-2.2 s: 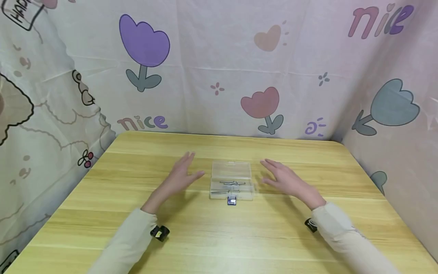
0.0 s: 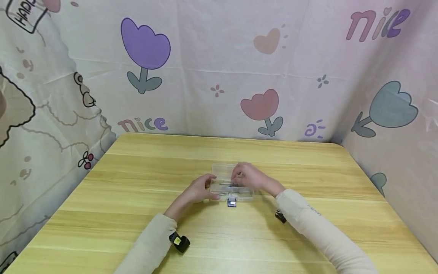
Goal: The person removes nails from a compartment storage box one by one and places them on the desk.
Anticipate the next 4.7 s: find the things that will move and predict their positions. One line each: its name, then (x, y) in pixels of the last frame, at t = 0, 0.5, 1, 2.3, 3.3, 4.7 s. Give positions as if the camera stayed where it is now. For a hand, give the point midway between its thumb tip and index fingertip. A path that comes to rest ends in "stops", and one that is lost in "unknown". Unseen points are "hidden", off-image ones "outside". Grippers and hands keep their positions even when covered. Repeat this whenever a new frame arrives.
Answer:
silver metal nail: hidden (244, 165) (255, 167) (262, 172) (262, 173) hidden
right hand: (228, 182) (237, 168) (249, 169) (260, 174) (260, 174) (237, 186)

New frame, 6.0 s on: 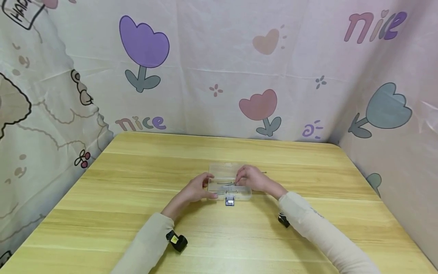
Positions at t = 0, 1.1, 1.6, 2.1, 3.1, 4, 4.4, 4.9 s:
silver metal nail: hidden (254, 167) (261, 176) (260, 178) stops
right hand: (232, 185) (252, 168) (259, 178) (259, 179) (258, 181) (244, 173) (232, 183) (227, 186)

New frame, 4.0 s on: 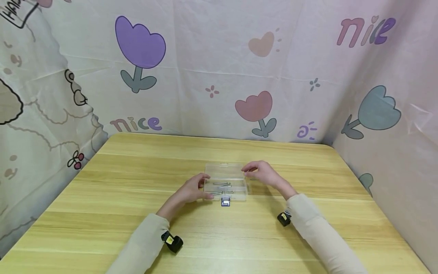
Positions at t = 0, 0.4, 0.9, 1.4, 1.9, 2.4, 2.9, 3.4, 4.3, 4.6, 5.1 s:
silver metal nail: hidden hidden hidden hidden hidden hidden (228, 180) (226, 175) (233, 170) (237, 168) (242, 170)
right hand: (240, 173) (228, 183) (223, 187) (222, 188) (222, 188) (222, 187) (221, 183) (221, 176) (229, 172) (232, 170) (238, 172)

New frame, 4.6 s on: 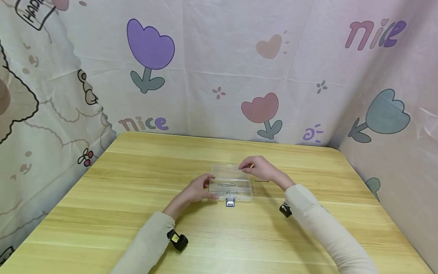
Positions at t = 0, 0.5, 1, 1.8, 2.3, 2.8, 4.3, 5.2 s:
silver metal nail: (242, 169) (247, 170) (256, 178) (264, 186) (264, 188) (264, 188) (263, 188) hidden
right hand: (237, 171) (243, 173) (252, 180) (261, 187) (261, 190) (260, 190) (260, 188) (236, 182)

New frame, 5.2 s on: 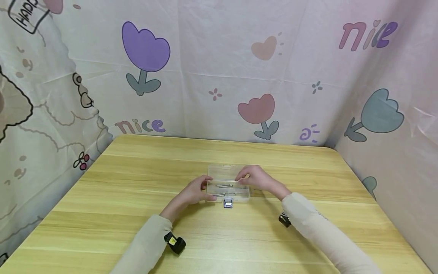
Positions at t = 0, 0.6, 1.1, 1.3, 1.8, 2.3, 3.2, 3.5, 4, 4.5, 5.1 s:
silver metal nail: hidden hidden hidden hidden (227, 186) (233, 180) (260, 167) (268, 168) (277, 172) stops
right hand: (233, 183) (225, 188) (224, 189) (223, 189) (223, 189) (228, 181) (257, 168) (266, 170) (273, 175) stops

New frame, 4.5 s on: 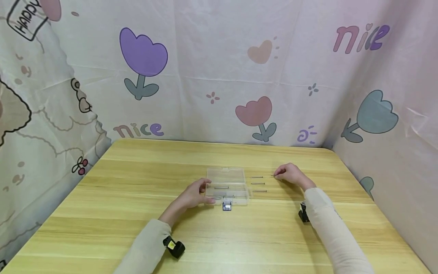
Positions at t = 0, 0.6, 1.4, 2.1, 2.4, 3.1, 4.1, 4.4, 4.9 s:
right hand: (272, 178) (271, 179) (272, 177) (257, 170) (238, 177) (221, 190) (218, 191) (219, 191) (220, 188)

